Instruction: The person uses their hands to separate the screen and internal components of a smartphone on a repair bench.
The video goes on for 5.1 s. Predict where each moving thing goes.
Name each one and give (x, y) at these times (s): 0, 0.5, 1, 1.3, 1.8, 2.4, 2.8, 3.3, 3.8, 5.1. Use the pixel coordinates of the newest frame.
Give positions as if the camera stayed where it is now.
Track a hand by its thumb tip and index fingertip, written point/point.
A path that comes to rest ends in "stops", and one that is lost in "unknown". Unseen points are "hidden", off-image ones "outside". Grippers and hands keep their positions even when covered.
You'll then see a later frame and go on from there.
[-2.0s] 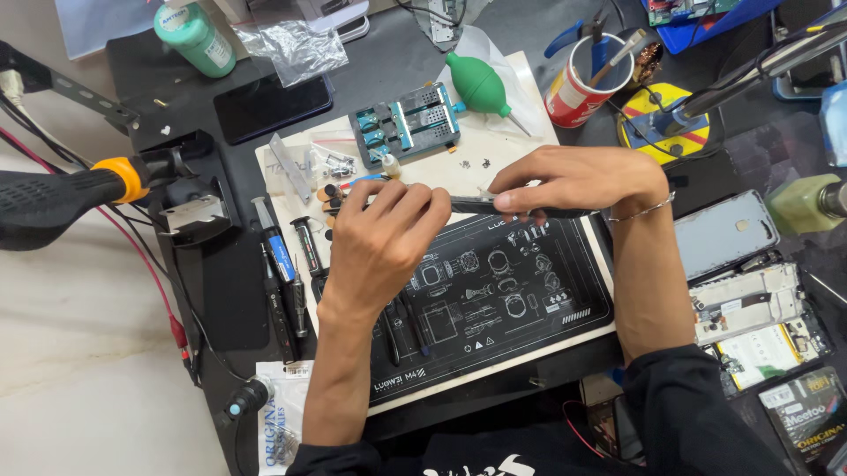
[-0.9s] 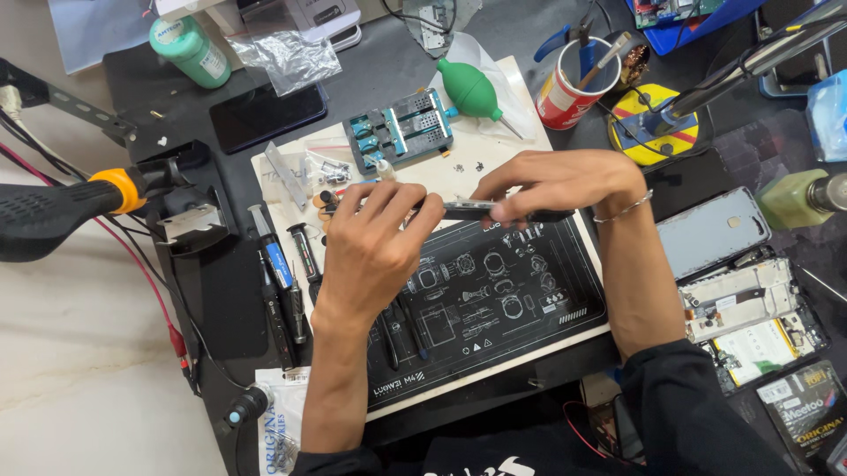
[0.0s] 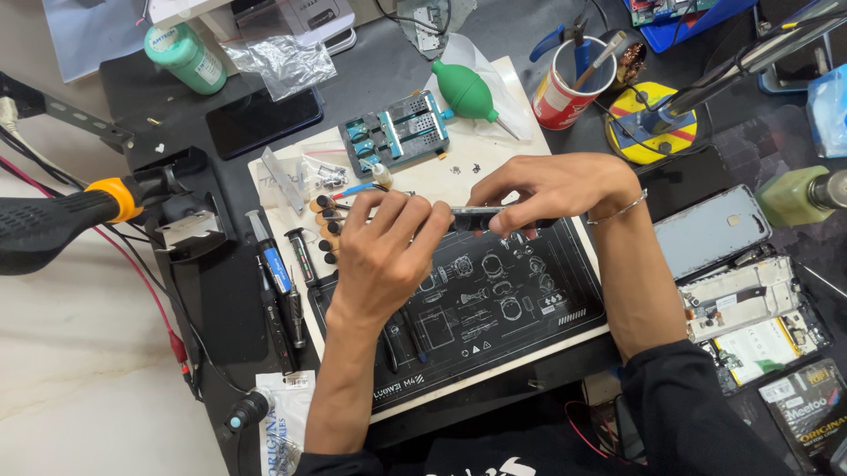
black smartphone: (483, 217) (484, 219) (494, 216) (495, 213) (493, 209) (493, 206) (495, 199) (478, 204) (472, 214) (474, 219)
thin metal pry tool: hidden hidden hidden (389, 212) (402, 209) (386, 212) (410, 203) (425, 215) hidden (429, 223)
left hand: (432, 221)/(439, 208) (441, 223)/(444, 207) (423, 214)/(426, 205) (402, 211)/(408, 205) (392, 212)/(404, 202) (395, 211)/(404, 198) (410, 201)/(401, 198) (425, 218)/(414, 209) (437, 227)/(424, 213) (435, 231)/(438, 226)
right hand: (494, 233)/(479, 229) (494, 236)/(474, 232) (512, 216)/(490, 215) (519, 217)/(498, 232) (533, 230)/(501, 217) (538, 217)/(503, 226) (555, 215)/(495, 200) (519, 186)/(465, 207) (510, 200)/(458, 208) (498, 218)/(461, 212)

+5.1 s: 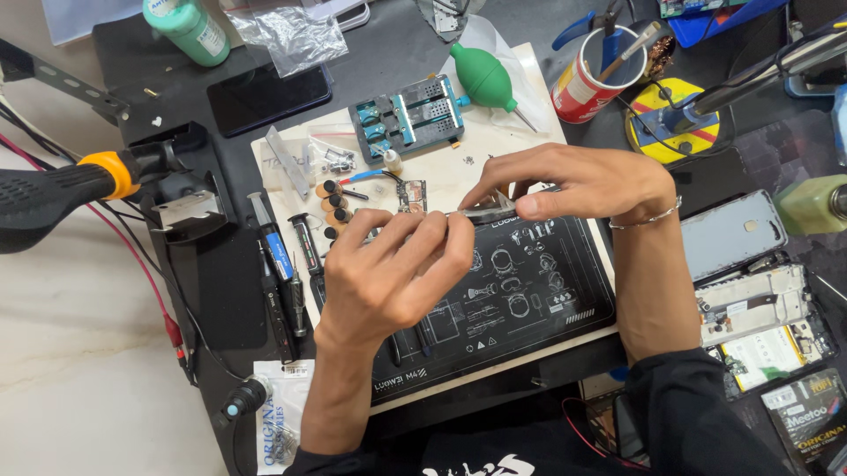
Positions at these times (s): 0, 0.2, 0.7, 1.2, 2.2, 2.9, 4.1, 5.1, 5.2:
black smartphone: (490, 213) (490, 215) (485, 220) (484, 220) (488, 222) (492, 215) (483, 224) (479, 231) (478, 232)
left hand: (452, 225)/(457, 220) (448, 230)/(458, 227) (441, 233)/(448, 219) (425, 235)/(435, 216) (408, 234)/(429, 220) (408, 236)/(424, 221) (436, 248)/(440, 230) (449, 247)/(452, 237) (448, 245)/(451, 238)
right hand: (518, 214)/(474, 203) (518, 222)/(474, 208) (502, 219)/(478, 211) (502, 219)/(485, 218) (495, 207)/(486, 230) (503, 196)/(496, 231) (505, 218)/(482, 220) (490, 228)/(473, 238) (491, 228)/(472, 236)

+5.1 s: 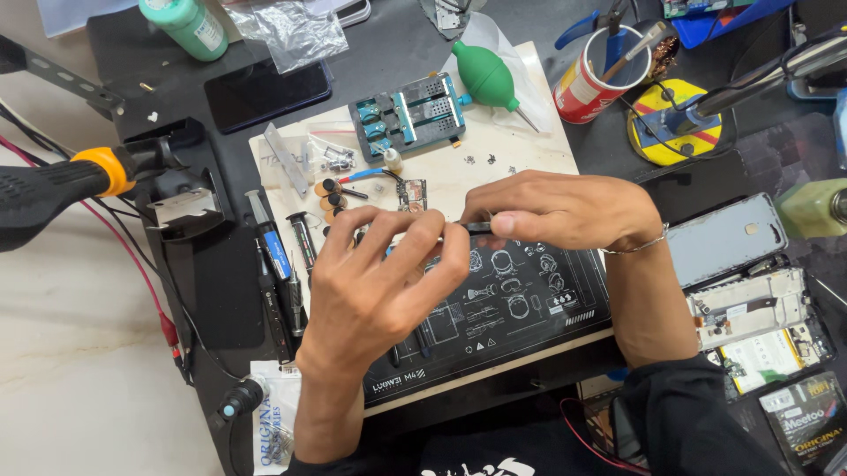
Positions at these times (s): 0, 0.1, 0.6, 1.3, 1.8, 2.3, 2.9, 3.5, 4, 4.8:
black smartphone: (478, 229) (477, 230) (476, 234) (496, 230) (505, 228) (510, 225) (500, 218) (490, 218) (480, 218) (462, 225)
thin metal pry tool: hidden hidden hidden hidden hidden hidden hidden (399, 240) (398, 235) (434, 235)
left hand: (448, 246)/(452, 236) (447, 244)/(450, 237) (423, 243)/(435, 235) (438, 246)/(428, 235) (428, 258)/(436, 244) (453, 249)/(444, 239) (414, 231)/(420, 227) (404, 234)/(412, 227) (387, 223)/(381, 216) (424, 231)/(422, 233)
right hand: (490, 227)/(471, 237) (490, 226)/(470, 233) (511, 224)/(473, 235) (562, 191)/(494, 250) (576, 192)/(495, 244) (592, 188)/(500, 243) (560, 176)/(468, 246) (546, 175)/(457, 246) (533, 178)/(447, 243) (501, 217)/(449, 219)

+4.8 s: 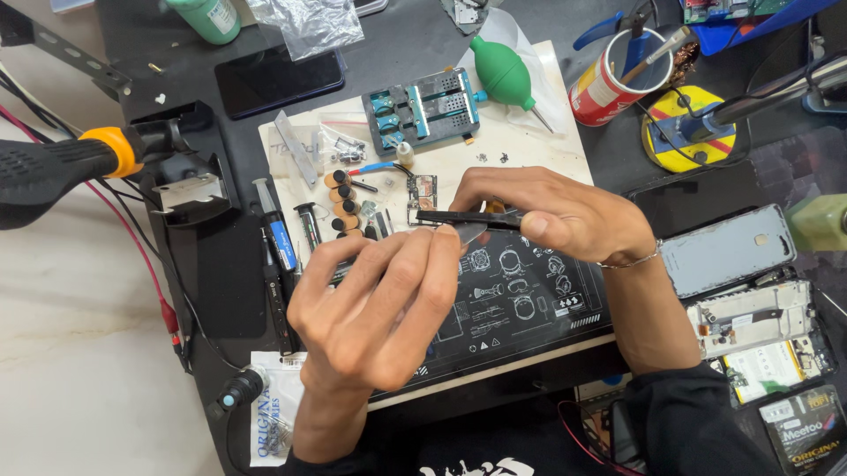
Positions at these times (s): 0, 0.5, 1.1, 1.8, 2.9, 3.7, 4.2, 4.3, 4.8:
thin metal pry tool: (457, 234) (456, 220) (376, 240) (459, 241) (462, 225) (453, 216) (455, 224) stops
left hand: (446, 230)/(446, 232) (437, 228)/(447, 219) (446, 235)/(456, 239) (436, 247)/(439, 229) (438, 245)/(443, 221) (434, 232)/(438, 211) (426, 237)/(440, 216) (428, 241)/(438, 219) (429, 246)/(441, 221)
right hand: (526, 220)/(466, 218) (514, 212)/(470, 215) (499, 236)/(472, 232) (517, 212)/(489, 256) (522, 207)/(497, 247) (507, 212)/(488, 205) (514, 222)/(488, 213) (517, 221)/(494, 211) (523, 221)/(494, 211)

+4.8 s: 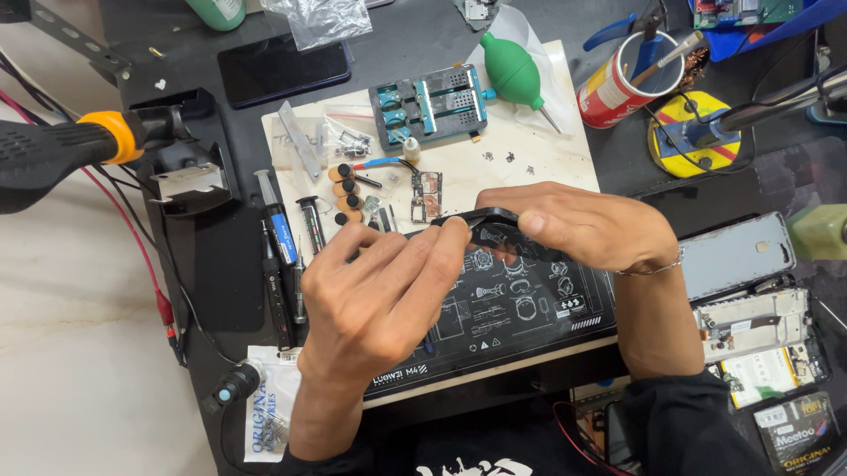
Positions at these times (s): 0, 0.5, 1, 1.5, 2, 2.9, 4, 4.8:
black smartphone: (496, 231) (499, 235) (499, 235) (496, 240) (494, 243) (505, 237) (489, 243) (493, 250)
left hand: (440, 241)/(454, 216) (443, 241)/(452, 221) (442, 239)/(456, 216) (439, 242)/(450, 226) (446, 244)/(450, 230) (459, 249)/(461, 227) (443, 243)/(447, 229) (455, 256)/(447, 246)
right hand: (529, 219)/(498, 208) (524, 222)/(497, 241) (524, 223)/(499, 244) (535, 229)/(496, 220) (524, 232)/(484, 223) (529, 218)/(485, 242) (528, 232)/(489, 226) (536, 236)/(489, 234)

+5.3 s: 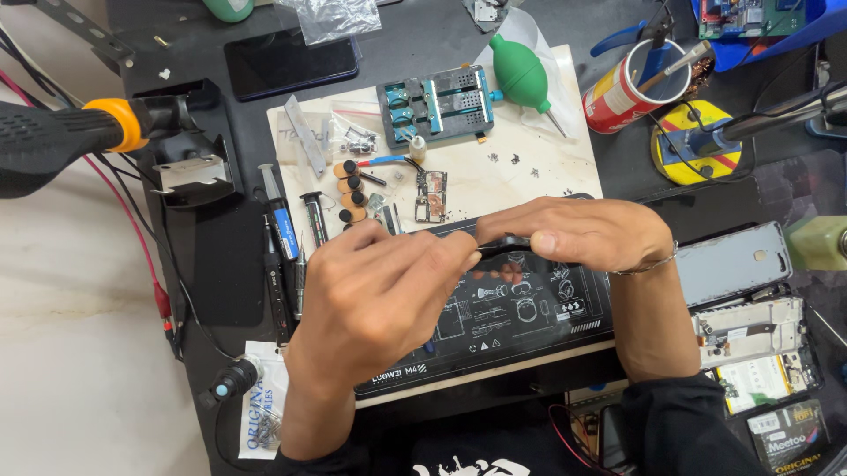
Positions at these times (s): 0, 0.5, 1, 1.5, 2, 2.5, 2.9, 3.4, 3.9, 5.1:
black smartphone: (504, 251) (506, 249) (502, 245) (506, 237) (507, 235) (499, 237) (494, 242) (498, 245) (508, 244) (513, 232)
thin metal pry tool: hidden (486, 259) (481, 240) (471, 208) hidden hidden hidden hidden (492, 246) (485, 207)
left hand: (466, 259)/(464, 244) (458, 272)/(464, 246) (459, 256)/(461, 237) (456, 221)/(457, 212) (452, 213)/(453, 206) (454, 225)/(453, 218) (463, 236)/(454, 231) (461, 242)/(459, 239) (470, 251)/(471, 235) (473, 222)/(473, 210)
right hand: (544, 237)/(490, 239) (542, 232)/(487, 231) (526, 224)/(490, 217) (513, 209)/(505, 253) (508, 201)/(479, 243) (516, 218)/(485, 210) (517, 229)/(489, 224) (524, 235)/(494, 247) (542, 229)/(503, 233) (533, 220)/(493, 205)

